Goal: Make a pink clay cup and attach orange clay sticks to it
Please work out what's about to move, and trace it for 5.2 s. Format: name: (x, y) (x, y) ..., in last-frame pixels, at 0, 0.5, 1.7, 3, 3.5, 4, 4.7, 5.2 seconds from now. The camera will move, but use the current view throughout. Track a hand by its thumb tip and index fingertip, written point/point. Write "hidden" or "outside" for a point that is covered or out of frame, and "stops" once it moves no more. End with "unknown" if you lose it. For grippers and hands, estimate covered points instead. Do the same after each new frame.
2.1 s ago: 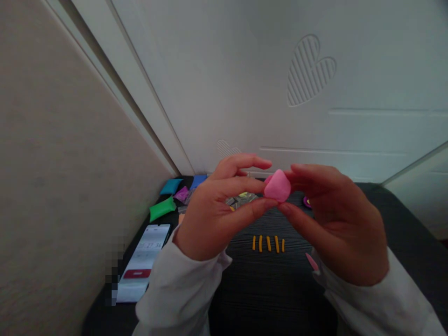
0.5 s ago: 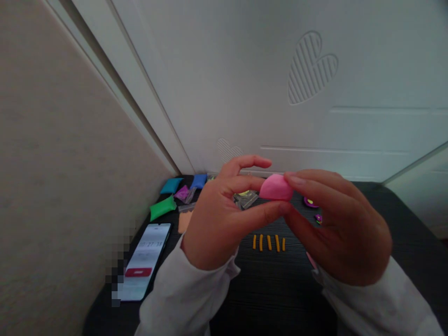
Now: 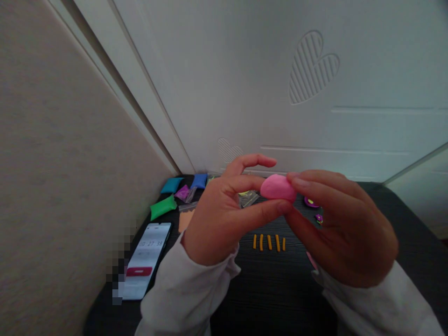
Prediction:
pink clay cup: (277, 188) (277, 187) (274, 184) (282, 185) (282, 187) (283, 184) (290, 192) (278, 195)
left hand: (288, 206)/(290, 199) (285, 201)/(288, 196) (285, 197)/(285, 189) (285, 206)/(288, 189) (275, 190)/(290, 191) (281, 197)/(282, 189) (267, 189)/(271, 160) (273, 196)/(279, 178)
right hand: (289, 209)/(289, 184) (290, 208)/(296, 187) (288, 205)/(298, 175) (297, 206)/(304, 176) (285, 210)/(291, 177) (289, 205)/(296, 173) (304, 193)/(287, 179) (288, 189)/(272, 189)

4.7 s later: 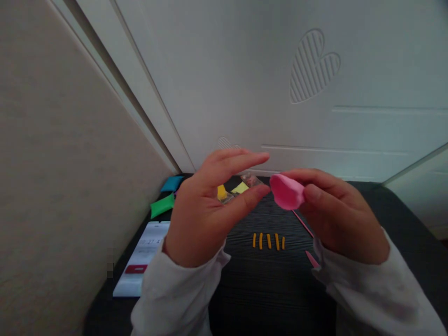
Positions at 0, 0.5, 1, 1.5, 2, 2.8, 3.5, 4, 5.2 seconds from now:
pink clay cup: (287, 191) (275, 194) (277, 196) (276, 204) (275, 199) (272, 194) (274, 198) (273, 202) (276, 204)
left hand: (264, 188)/(268, 159) (270, 195)/(276, 177) (272, 196)/(281, 184) (274, 197)/(282, 190) (271, 197)/(276, 188) (268, 191)/(276, 180) (268, 194)/(280, 183) (268, 196)/(280, 189) (274, 199)/(283, 194)
right hand: (301, 192)/(284, 178) (285, 188)/(269, 188) (284, 188)/(268, 193) (282, 190)/(271, 204) (287, 187)/(268, 185) (277, 210)/(272, 181) (280, 210)/(271, 182) (283, 208)/(268, 184) (282, 209)/(267, 190)

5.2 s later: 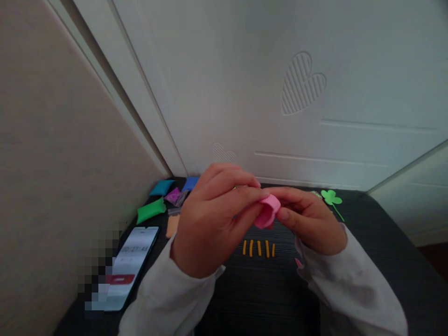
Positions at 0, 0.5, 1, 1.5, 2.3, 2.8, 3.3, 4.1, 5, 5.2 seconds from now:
pink clay cup: (267, 211) (268, 214) (270, 193) (270, 197) (275, 257) (269, 278) (268, 269) (267, 266) stops
left hand: (265, 206)/(274, 201) (265, 209)/(274, 202) (263, 195)/(262, 179) (260, 197)/(258, 169) (273, 279)/(277, 253) (268, 299)/(272, 275) (265, 283)/(267, 265) (262, 275)/(263, 260) (262, 269)/(266, 259) (262, 269)/(267, 260)
right hand: (273, 216)/(259, 198) (274, 215)/(259, 197) (277, 213)/(275, 181) (281, 204)/(275, 183) (309, 254)/(302, 242) (269, 297)/(265, 281) (270, 282)/(267, 277) (272, 283)/(266, 273) (269, 280)/(267, 271) (270, 280)/(268, 275)

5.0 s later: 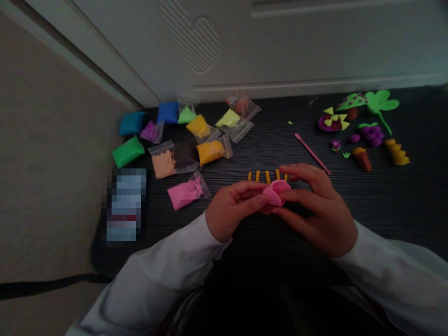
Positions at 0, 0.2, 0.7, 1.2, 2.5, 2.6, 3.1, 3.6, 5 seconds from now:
left hand: (269, 199)/(275, 188) (270, 199)/(276, 189) (269, 199)/(277, 186) (270, 205)/(274, 187) (269, 204)/(265, 189) stops
right hand: (279, 209)/(276, 200) (280, 209)/(277, 204) (281, 206)/(277, 201) (280, 209)/(277, 203) (284, 207)/(279, 201) (285, 209)/(279, 203) (288, 208)/(282, 200) (289, 203)/(285, 198) (286, 208)/(280, 205)

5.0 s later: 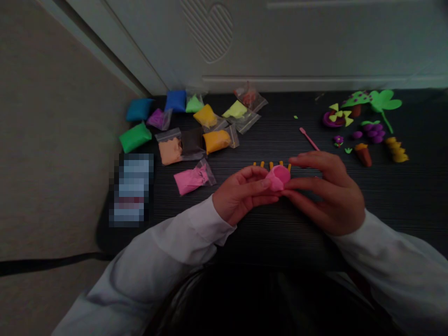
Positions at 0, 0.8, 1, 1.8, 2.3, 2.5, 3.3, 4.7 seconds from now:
left hand: (272, 183)/(270, 175) (275, 188)/(271, 175) (273, 183)/(272, 176) (275, 190)/(273, 176) (275, 194)/(273, 176) stops

